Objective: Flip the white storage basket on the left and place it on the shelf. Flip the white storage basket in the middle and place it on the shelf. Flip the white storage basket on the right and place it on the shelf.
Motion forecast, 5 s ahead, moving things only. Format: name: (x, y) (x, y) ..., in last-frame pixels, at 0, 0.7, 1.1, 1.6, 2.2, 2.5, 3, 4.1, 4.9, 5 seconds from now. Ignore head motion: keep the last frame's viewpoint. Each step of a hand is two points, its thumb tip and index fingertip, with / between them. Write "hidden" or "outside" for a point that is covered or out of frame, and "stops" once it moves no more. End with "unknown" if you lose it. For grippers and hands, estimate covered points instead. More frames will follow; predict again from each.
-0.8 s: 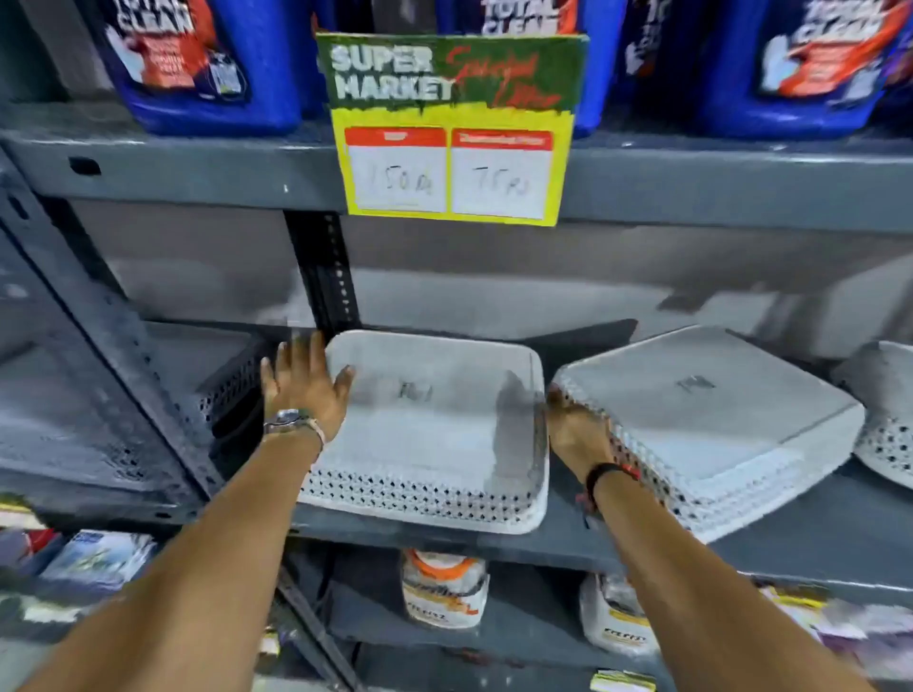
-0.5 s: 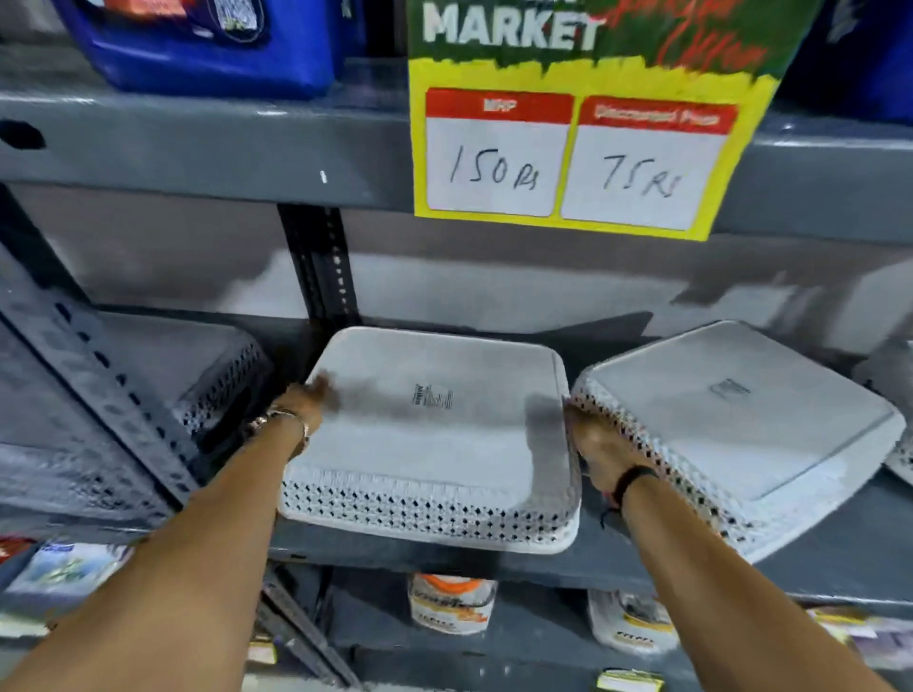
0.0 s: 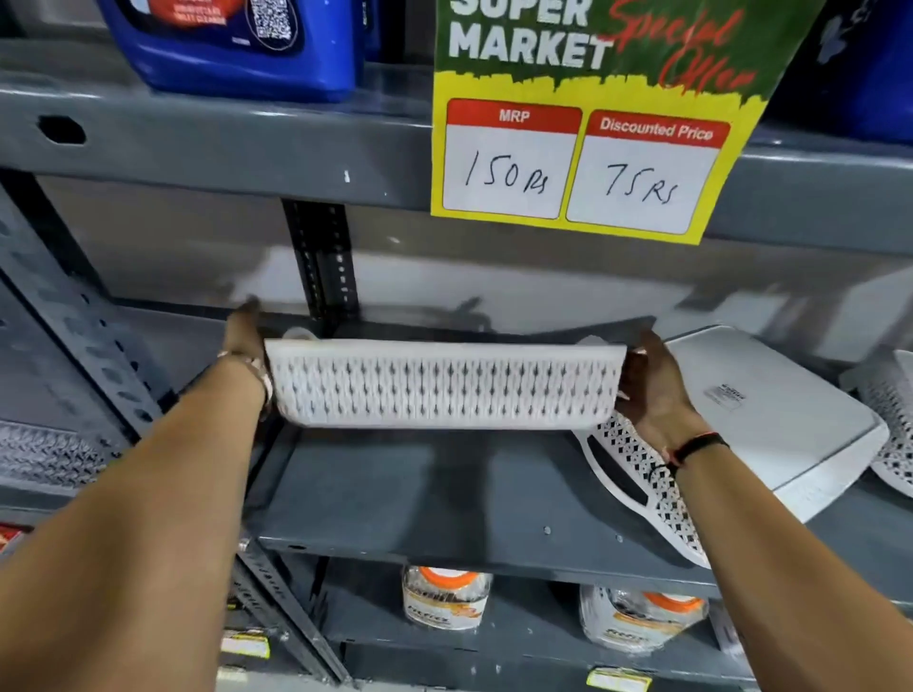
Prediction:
white perforated storage basket: (445, 382) (439, 432) (474, 434) (662, 436) stops
white perforated storage basket: (742, 435) (742, 435) (742, 435) (732, 437) (832, 358) (782, 436) (758, 463) (779, 462) stops
white perforated storage basket: (889, 418) (889, 418) (889, 418) (889, 418) (889, 418) (889, 418) (889, 418) outside outside outside
left hand: (267, 294)/(290, 306) (288, 409)/(280, 415) (423, 331)/(398, 325) (637, 392)/(599, 443) (610, 283)/(633, 310) (617, 403)/(637, 417) (610, 441)/(590, 439) outside/(870, 389) outside outside
right hand: (625, 333)/(604, 346) (572, 453)/(576, 446) (661, 355)/(673, 372) (795, 364)/(774, 373) outside (898, 441)/(907, 446) (912, 482)/(904, 482) outside outside outside

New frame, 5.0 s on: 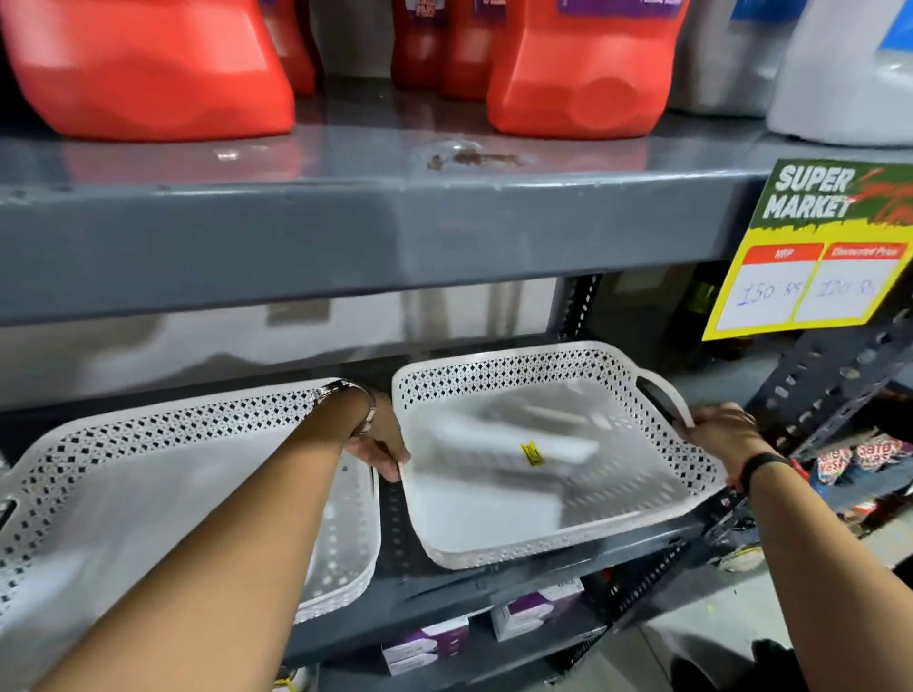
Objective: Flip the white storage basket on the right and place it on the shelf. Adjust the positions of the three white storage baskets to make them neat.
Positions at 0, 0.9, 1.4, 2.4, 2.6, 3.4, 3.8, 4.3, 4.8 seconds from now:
white perforated storage basket: (545, 451) (523, 451) stops
left hand: (406, 464)/(400, 472) outside outside outside outside outside stops
right hand: (673, 429)/(684, 436) (359, 440)/(390, 410) (377, 460)/(375, 403) (380, 450)/(373, 401) (378, 459)/(371, 409) (384, 466)/(377, 414) (379, 463)/(372, 408) (378, 460)/(372, 411) (371, 450)/(370, 411)

